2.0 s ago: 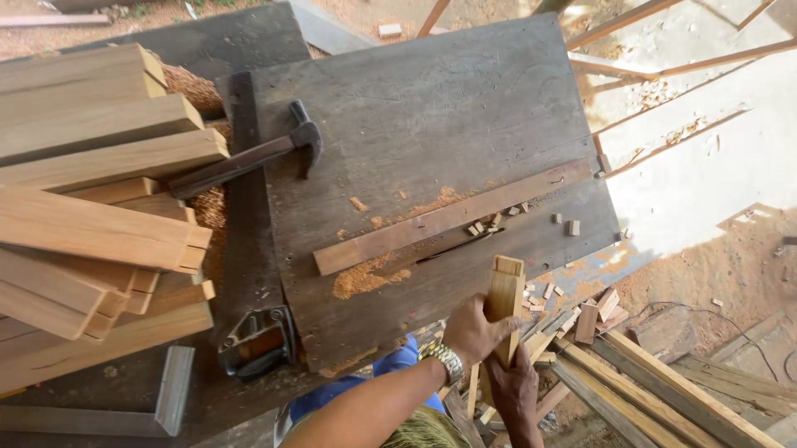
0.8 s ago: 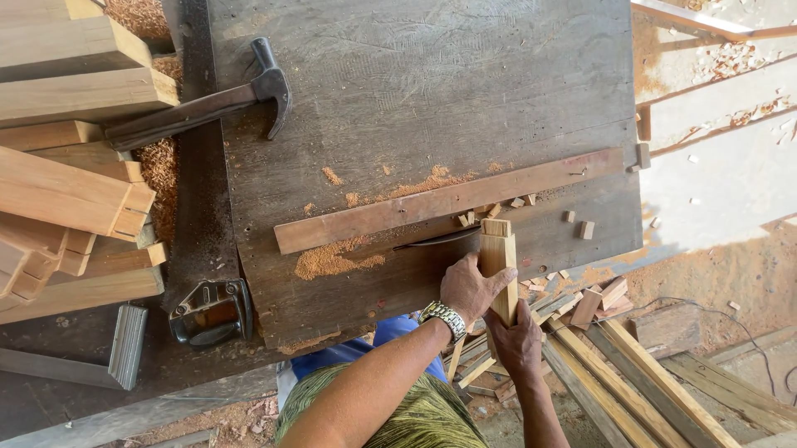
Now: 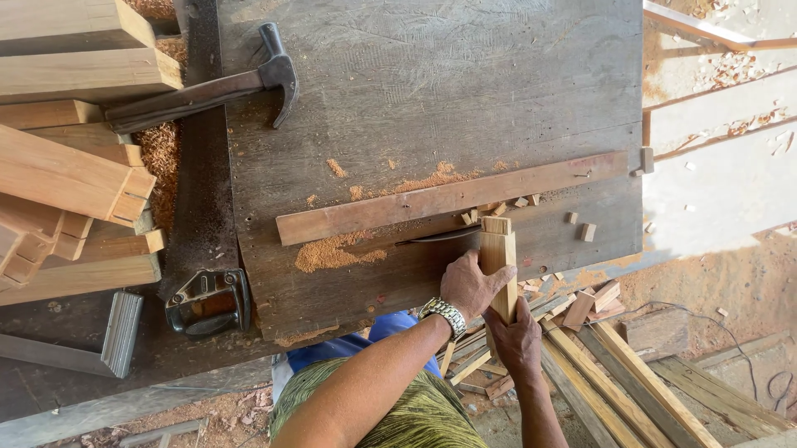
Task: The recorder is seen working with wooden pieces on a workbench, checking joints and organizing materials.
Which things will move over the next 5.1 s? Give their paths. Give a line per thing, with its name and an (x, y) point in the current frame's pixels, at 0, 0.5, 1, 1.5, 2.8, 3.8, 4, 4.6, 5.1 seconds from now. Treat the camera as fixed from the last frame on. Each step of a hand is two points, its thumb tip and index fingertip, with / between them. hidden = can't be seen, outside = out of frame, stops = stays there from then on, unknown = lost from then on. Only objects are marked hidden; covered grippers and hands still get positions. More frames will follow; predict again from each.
narrow pale wooden piece with tenons: (499, 281) (498, 282) (512, 287) (505, 282) (503, 274) (502, 274) (502, 275) (554, 308) (609, 348)
left hand: (517, 270)/(483, 266) (515, 271)/(482, 265) (527, 284)/(495, 269) (525, 276)/(492, 266) (519, 269)/(486, 259) (517, 270)/(483, 258) (517, 271)/(483, 257) (556, 317)/(536, 283) (563, 370)/(581, 363)
right hand: (485, 308)/(505, 314) (484, 310)/(503, 313) (505, 316)/(513, 310) (485, 312)/(523, 292) (486, 306)/(524, 278) (486, 306)/(523, 278) (486, 306)/(523, 278) (525, 337)/(562, 323) (619, 388)/(605, 364)

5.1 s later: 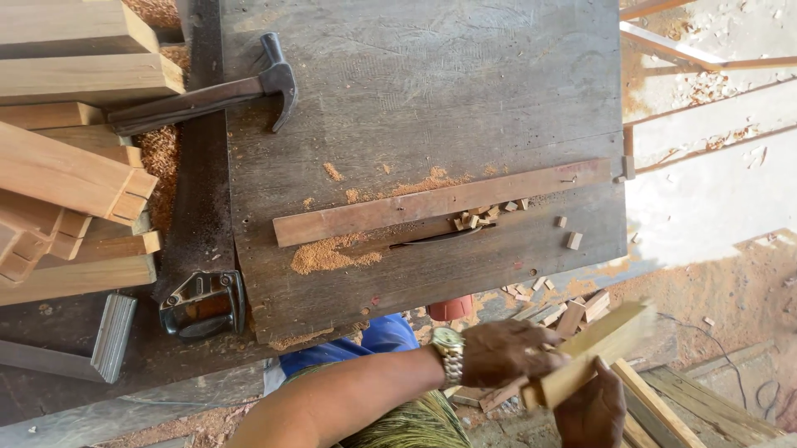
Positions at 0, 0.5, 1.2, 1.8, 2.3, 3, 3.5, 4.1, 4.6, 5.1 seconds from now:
narrow pale wooden piece with tenons: (590, 353) (499, 297) (491, 288) (490, 287) (490, 288) (488, 288) (507, 305) (500, 311) (488, 295) (488, 294)
left hand: (546, 374)/(563, 367) (517, 292)/(484, 275) (508, 278)/(470, 259) (506, 277)/(468, 260) (505, 277)/(466, 259) (504, 278)/(465, 262) (509, 293)/(487, 274) (515, 301)/(489, 285) (506, 281)/(476, 270) (508, 281)/(473, 269)
right hand: (602, 394)/(588, 371) (490, 314)/(513, 291) (484, 306)/(508, 284) (484, 306)/(506, 283) (483, 305)/(505, 284) (482, 306)/(504, 284) (497, 318)/(518, 298) (485, 325)/(502, 313) (475, 305)/(488, 299) (477, 306)/(487, 304)

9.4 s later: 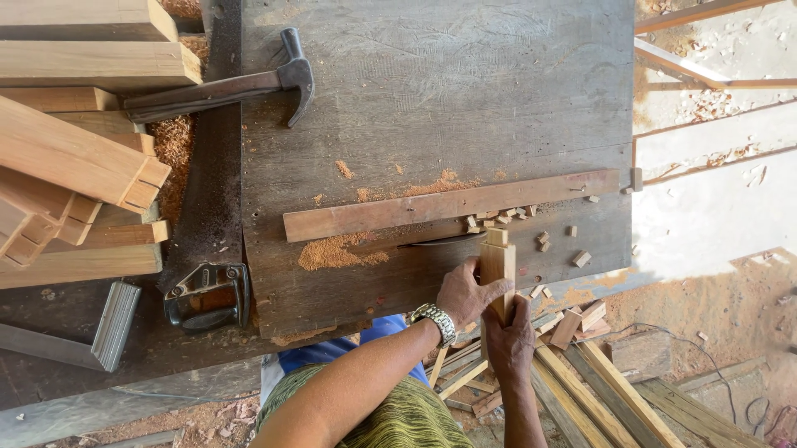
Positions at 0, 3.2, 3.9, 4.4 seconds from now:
narrow pale wooden piece with tenons: (498, 289) outside outside hidden
wide reddish wooden piece with slotted ends: (21, 231) outside (299, 344) (460, 354)
left hand: (513, 283)/(485, 270) outside (229, 406)/(259, 344) (482, 381)/(445, 325)
right hand: (487, 308)/(507, 300) (379, 310)/(391, 291) (284, 398)/(319, 364) (442, 393)/(460, 383)

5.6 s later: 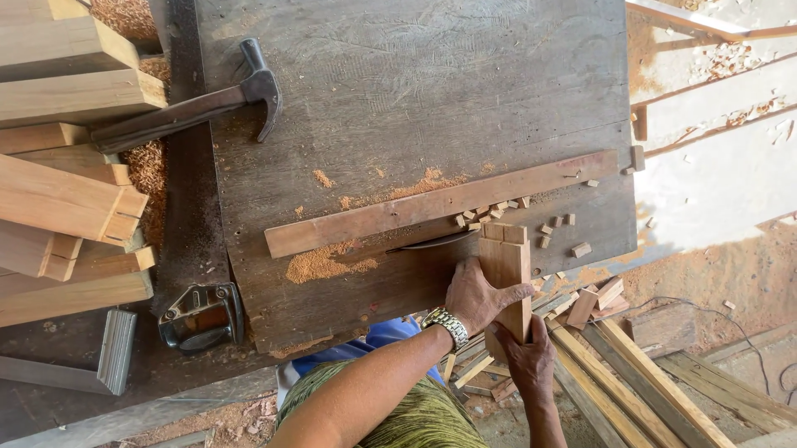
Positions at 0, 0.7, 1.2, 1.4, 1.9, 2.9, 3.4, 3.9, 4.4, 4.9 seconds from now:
wide reddish wooden piece with slotted ends: (506, 286) (506, 285) (506, 285) (506, 284) (505, 285) (504, 287) (524, 320) (511, 303) (507, 283) (505, 284)
left hand: (534, 295)/(483, 270) (534, 292)/(483, 265) (534, 292)/(483, 265) (532, 291)/(483, 267) (532, 292)/(482, 269) (529, 293)/(480, 266) (535, 315)/(517, 277) (532, 309)/(509, 281) (530, 291)/(483, 265) (526, 288)/(479, 263)
right hand: (495, 327)/(518, 319) (497, 325)/(519, 320) (497, 323)/(518, 320) (497, 323)/(519, 318) (497, 325)/(519, 320) (496, 325)/(517, 321) (546, 343)/(525, 323) (495, 330)/(518, 325) (494, 318)/(518, 319) (494, 317)/(520, 319)

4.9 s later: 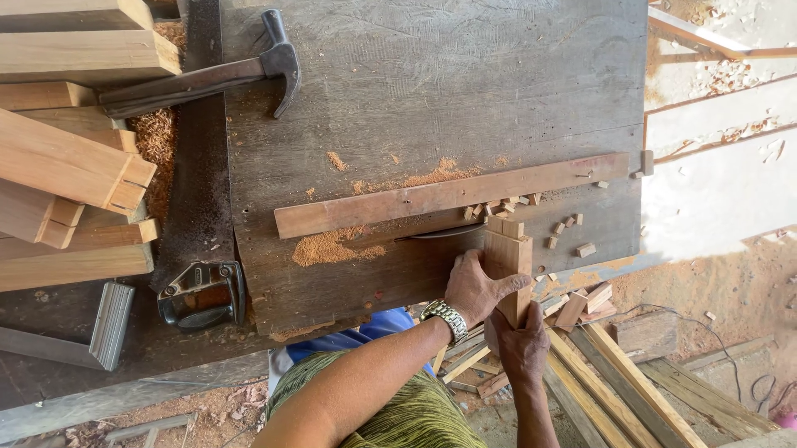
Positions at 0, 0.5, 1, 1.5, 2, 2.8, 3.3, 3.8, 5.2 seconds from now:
left hand: (530, 284)/(482, 257) (529, 283)/(480, 257) (529, 283)/(481, 256) (528, 283)/(480, 257) (527, 282)/(479, 259) (524, 280)/(477, 262) (524, 281)/(476, 266) (522, 281)/(475, 266) (518, 282)/(477, 272)

